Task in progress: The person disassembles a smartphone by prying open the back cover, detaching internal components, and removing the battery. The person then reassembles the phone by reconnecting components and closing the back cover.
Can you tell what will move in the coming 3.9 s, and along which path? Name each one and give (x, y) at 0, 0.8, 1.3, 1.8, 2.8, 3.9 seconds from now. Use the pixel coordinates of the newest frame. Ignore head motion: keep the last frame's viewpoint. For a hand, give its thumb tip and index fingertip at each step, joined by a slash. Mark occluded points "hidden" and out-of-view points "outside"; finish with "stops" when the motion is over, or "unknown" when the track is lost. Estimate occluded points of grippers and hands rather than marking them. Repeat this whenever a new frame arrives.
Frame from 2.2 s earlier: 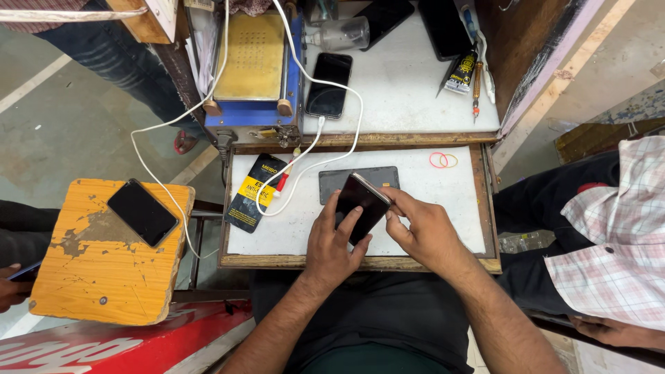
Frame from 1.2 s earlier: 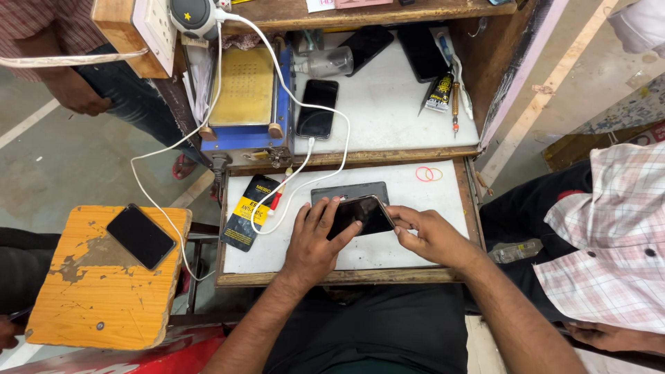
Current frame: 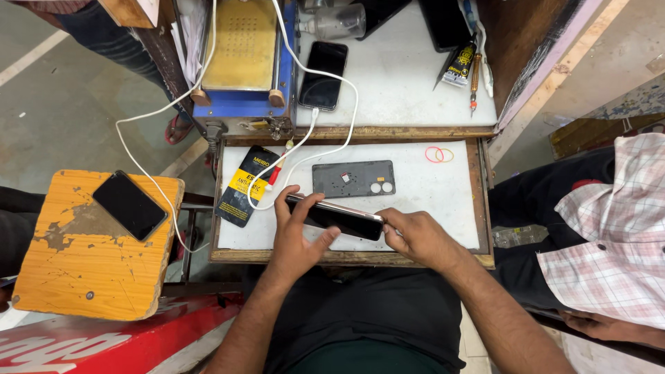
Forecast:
smartphone body with battery: (335, 217) (332, 215) (334, 217) (311, 221) (385, 209) (382, 202)
black phone inner frame: (337, 209) (335, 212) (336, 215) (311, 221) (389, 201) (386, 195)
left hand: (337, 231)/(321, 198) (334, 207)/(327, 203) (340, 212)/(334, 207) (294, 216)/(273, 212) (385, 249)/(379, 218) (391, 212)/(382, 179)
right hand: (383, 231)/(378, 218) (380, 240)/(374, 232) (376, 239)/(371, 233) (377, 223)/(354, 213) (429, 175)/(408, 169) (417, 174)/(401, 170)

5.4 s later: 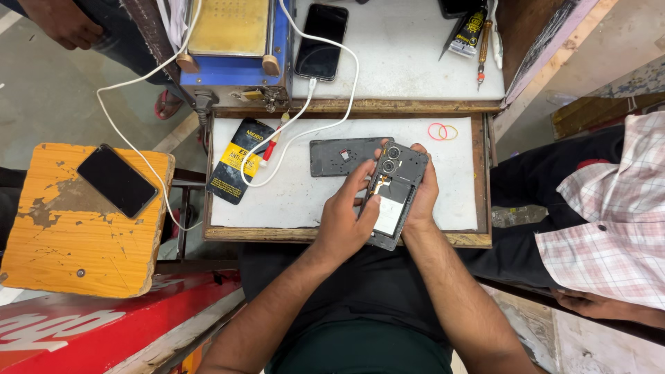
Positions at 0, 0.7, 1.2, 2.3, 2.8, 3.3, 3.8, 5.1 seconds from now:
smartphone body with battery: (391, 195) (390, 204) (388, 206) (379, 222) stops
black phone inner frame: (394, 186) (393, 193) (391, 195) (381, 208) stops
red screwdriver: (270, 149) (270, 149) (270, 149) (262, 166) (348, 165) (365, 167) stops
left hand: (378, 198)/(369, 161) (363, 208)/(363, 179) (361, 210)/(363, 183) (270, 167)/(259, 158) (360, 166)/(348, 148) (372, 170)/(358, 154) (364, 170)/(367, 148) (367, 169)/(368, 148)
right hand: (427, 148)/(411, 146) (426, 159)/(402, 155) (425, 161)/(401, 159) (416, 173)/(389, 174) (416, 168)/(387, 170) stops

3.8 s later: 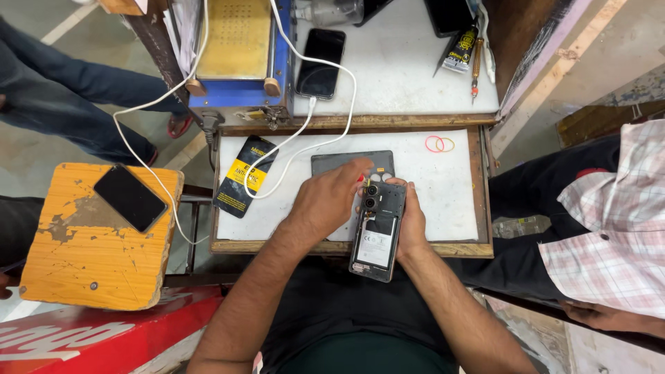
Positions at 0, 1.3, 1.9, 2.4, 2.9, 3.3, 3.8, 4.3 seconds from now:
smartphone body with battery: (378, 231) (380, 231) (382, 231) (395, 234) (394, 232) (393, 233) (391, 230) (390, 225)
black phone inner frame: (380, 218) (382, 218) (385, 218) (399, 220) (398, 219) (397, 220) (396, 217) (395, 214)
grey phone back cover: (352, 162) (352, 162) (352, 162) (352, 162) (352, 162) (352, 162) (364, 175) (365, 176)
red screwdriver: (361, 178) (361, 179) (324, 160) (342, 143) (349, 140) (315, 143) (321, 165) (284, 158)
left hand: (362, 184)/(364, 163) (365, 183)/(365, 163) (331, 164)/(308, 124) (352, 133)/(349, 130) (362, 137)/(359, 129) (323, 145)/(319, 137) (325, 171)/(318, 161) (383, 251)/(363, 205)
right hand: (412, 180)/(385, 180) (412, 178)/(386, 181) (416, 180)/(391, 182) (432, 186)/(410, 184) stops

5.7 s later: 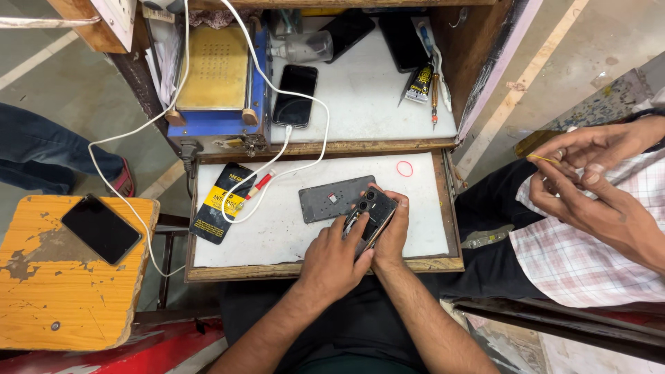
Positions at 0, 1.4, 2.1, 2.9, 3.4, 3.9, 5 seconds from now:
smartphone body with battery: (367, 220) (359, 245) (355, 254) (353, 254) (356, 253) stops
black phone inner frame: (372, 214) (360, 224) (353, 224) (354, 225) (343, 204) (337, 196) (334, 180)
left hand: (370, 255)/(362, 214) (360, 241)/(369, 213) (327, 239)/(323, 217) (323, 240)/(322, 225) (313, 221)/(309, 211) (308, 200)/(302, 179) (332, 224)/(333, 217)
right hand: (408, 196)/(385, 191) (400, 227)/(401, 208) (384, 243)/(384, 236) (378, 243)/(379, 237) (388, 245)/(390, 232) (399, 237)/(398, 227) (408, 236)/(404, 225)

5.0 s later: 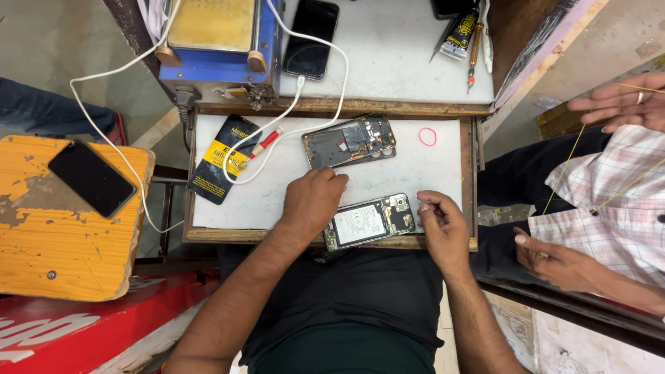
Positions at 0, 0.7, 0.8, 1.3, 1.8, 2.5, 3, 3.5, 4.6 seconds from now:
smartphone body with battery: (368, 221) (367, 222) (365, 222) (372, 182) (368, 193) (364, 200) (370, 200) (365, 204) (360, 207)
left hand: (342, 190)/(343, 182) (358, 254)/(363, 212) (354, 251)/(361, 216) (369, 219)/(353, 186) (376, 191)/(380, 182) (368, 189)/(369, 177) (345, 225)/(344, 216) (349, 201)/(348, 180) (349, 196)/(350, 188)
right hand: (422, 208)/(419, 196) (425, 208)/(418, 198) (427, 206)/(420, 198) (417, 172)/(372, 155) (399, 170)/(353, 162) (396, 170)/(356, 163) (407, 170)/(357, 163) (399, 172)/(350, 170) (393, 176)/(349, 177)

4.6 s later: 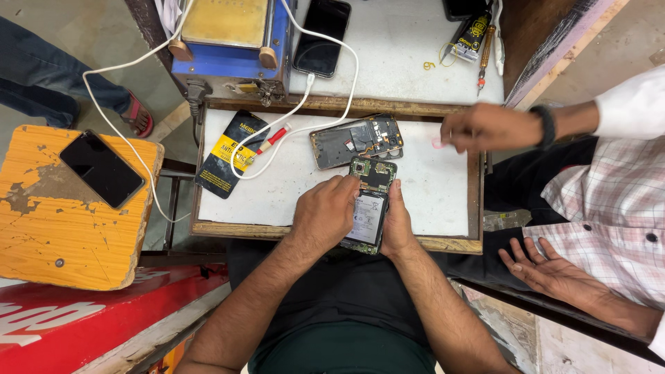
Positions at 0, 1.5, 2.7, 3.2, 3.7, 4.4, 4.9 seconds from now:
metal tweezers: (451, 43) (451, 43) (460, 6) (317, 219) (309, 206) (309, 194) (305, 191)
left hand: (354, 194)/(356, 185) (343, 223)/(373, 186) (325, 220)/(328, 210) (320, 218)/(326, 208) (302, 230)/(317, 194) (316, 189)/(324, 194) (311, 188)/(319, 185)
right hand: (399, 175)/(355, 175) (454, 48)/(450, 29) (459, 5)/(460, 6) (340, 235)/(337, 221) (361, 232)/(365, 196) stops

